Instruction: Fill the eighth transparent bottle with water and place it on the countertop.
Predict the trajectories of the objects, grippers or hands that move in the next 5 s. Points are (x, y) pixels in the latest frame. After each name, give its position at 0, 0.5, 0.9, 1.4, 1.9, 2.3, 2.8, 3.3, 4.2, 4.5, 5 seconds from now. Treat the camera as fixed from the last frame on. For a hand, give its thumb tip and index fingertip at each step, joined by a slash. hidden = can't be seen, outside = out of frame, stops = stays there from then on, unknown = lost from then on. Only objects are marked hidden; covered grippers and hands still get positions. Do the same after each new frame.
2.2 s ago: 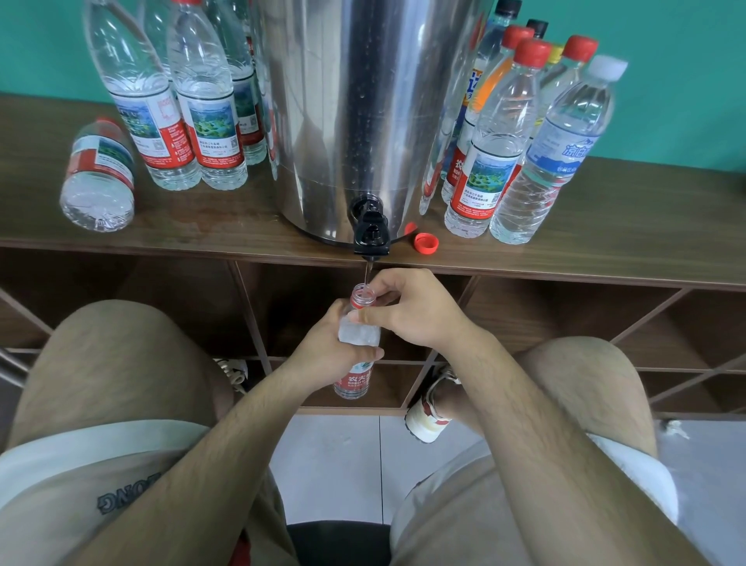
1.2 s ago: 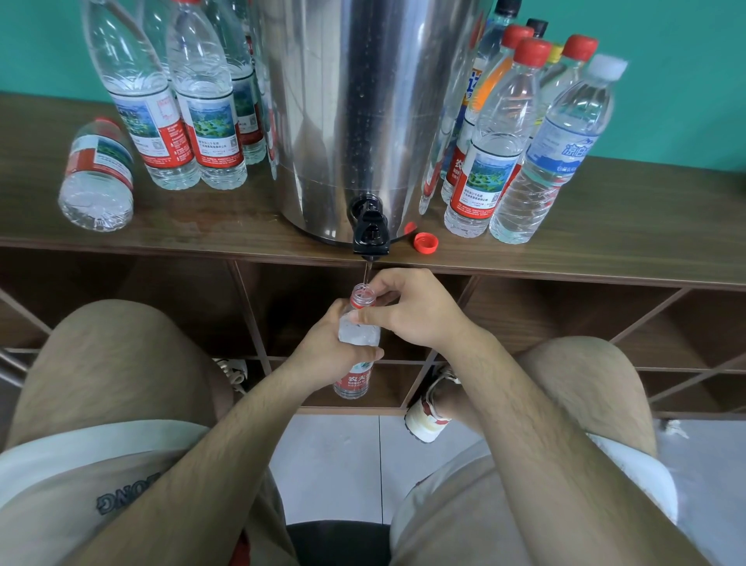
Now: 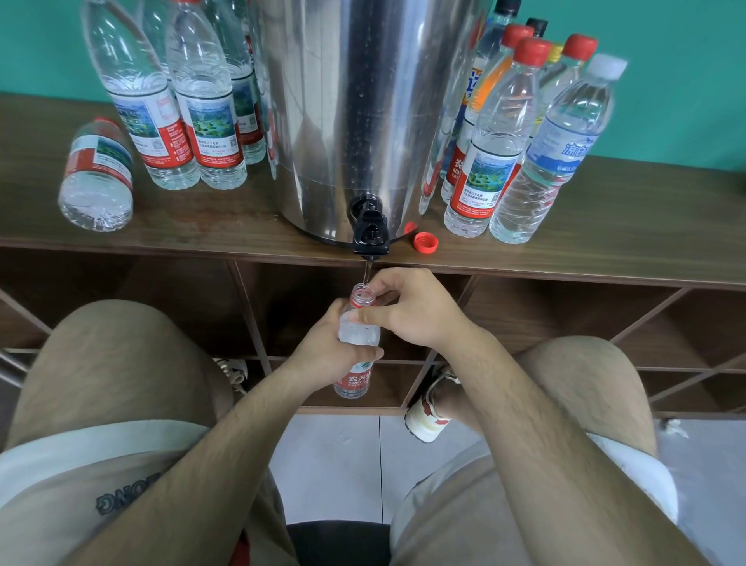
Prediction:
left hand: (384, 350)/(361, 303) (383, 350)/(360, 303) (383, 349)/(361, 303) (383, 349)/(361, 302) (384, 348)/(361, 303) (382, 343)/(359, 301) stops
right hand: (349, 312)/(359, 302) (350, 312)/(359, 302) (351, 312)/(359, 302) (351, 312)/(359, 302) (351, 311)/(360, 302) (355, 309)/(361, 297) (407, 255)/(410, 243) (393, 245)/(380, 224) (408, 236)/(380, 222) (411, 242)/(380, 224) (417, 244)/(383, 223)

